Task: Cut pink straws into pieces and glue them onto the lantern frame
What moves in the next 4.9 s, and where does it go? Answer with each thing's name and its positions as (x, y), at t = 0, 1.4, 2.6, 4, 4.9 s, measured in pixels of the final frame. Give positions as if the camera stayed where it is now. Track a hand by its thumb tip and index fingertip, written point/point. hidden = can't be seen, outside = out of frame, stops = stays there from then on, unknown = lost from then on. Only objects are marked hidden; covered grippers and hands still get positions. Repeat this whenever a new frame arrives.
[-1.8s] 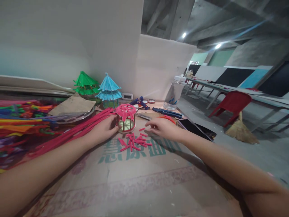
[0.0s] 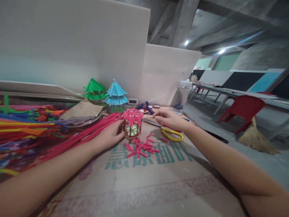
blue hot glue gun: (145, 107) (162, 122) (154, 131) stops
left hand: (128, 131)/(127, 128) (127, 129)/(127, 124) (126, 127)/(125, 119) stops
right hand: (154, 118)/(153, 119) (155, 127)/(153, 125) (146, 136)/(153, 136) stops

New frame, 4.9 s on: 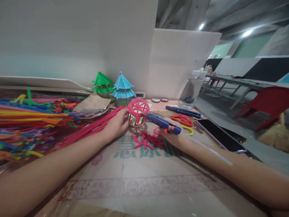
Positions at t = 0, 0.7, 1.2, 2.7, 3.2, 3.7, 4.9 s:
blue hot glue gun: (163, 124) (161, 125) (159, 125) (154, 93) (149, 98) (152, 98) (152, 98)
left hand: (133, 120)/(134, 112) (133, 120)/(133, 115) (133, 120)/(133, 116) stops
right hand: (153, 129)/(161, 129) (154, 130)/(160, 130) (153, 131)/(158, 130) (155, 97)/(155, 100) (150, 102)/(151, 102) (158, 104)/(158, 104) (164, 123)/(157, 119)

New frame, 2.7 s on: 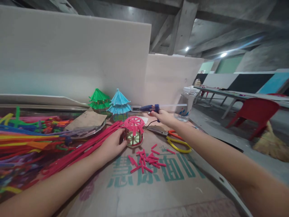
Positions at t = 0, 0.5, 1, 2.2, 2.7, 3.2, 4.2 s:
blue hot glue gun: (150, 108) (145, 112) (148, 113) stops
short pink straw piece: hidden hidden hidden (157, 137) (156, 139) (146, 133) (144, 136)
right hand: (151, 111)/(151, 114) (147, 116)/(147, 116) (155, 119)/(155, 119) (161, 139)/(154, 135) (160, 140)/(158, 145) (147, 135)/(148, 142) (145, 141)/(147, 149)

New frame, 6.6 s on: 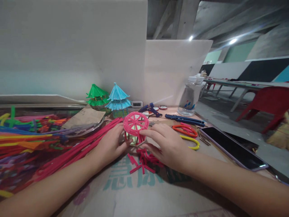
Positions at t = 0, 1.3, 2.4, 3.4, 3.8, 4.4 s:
left hand: (130, 139)/(133, 127) (131, 138)/(132, 135) (131, 140)/(132, 134) (133, 142)/(134, 128) (132, 142)/(134, 130) (132, 142)/(134, 131)
right hand: (144, 143)/(141, 135) (148, 146)/(154, 150) (148, 148)/(148, 150) (144, 153)/(142, 132) (148, 145)/(142, 133) (147, 145)/(144, 135)

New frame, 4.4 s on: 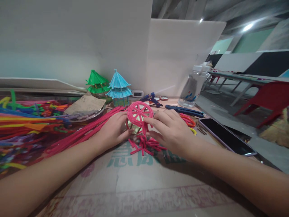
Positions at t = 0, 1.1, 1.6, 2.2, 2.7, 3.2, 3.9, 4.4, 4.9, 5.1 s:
blue hot glue gun: (150, 98) (150, 98) (150, 98) (150, 98) (150, 98) (150, 98) (150, 98) (150, 98) (150, 97) (160, 89)
right hand: (148, 130)/(144, 121) (146, 133)/(144, 122) (148, 132)/(145, 119) (154, 122)/(150, 114) (157, 119)/(151, 109) (150, 126)/(148, 114) (168, 108)/(167, 104) (155, 108)/(158, 101) (152, 102)/(153, 101) (156, 98)/(157, 103)

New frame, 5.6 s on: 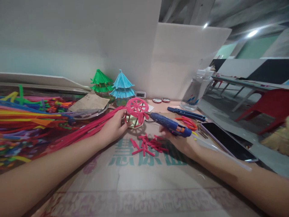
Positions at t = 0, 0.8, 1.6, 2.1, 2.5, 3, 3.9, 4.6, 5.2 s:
blue hot glue gun: (170, 125) (169, 127) (169, 127) (170, 127) (170, 127) (172, 126) (173, 127) (171, 126) (181, 94)
right hand: (161, 130)/(163, 131) (158, 132)/(166, 132) (158, 131)/(167, 133) (158, 131)/(166, 133) (158, 131)/(164, 133) (158, 130)/(163, 132) (160, 131)/(166, 132) (159, 131)/(163, 132) (169, 101)/(165, 112)

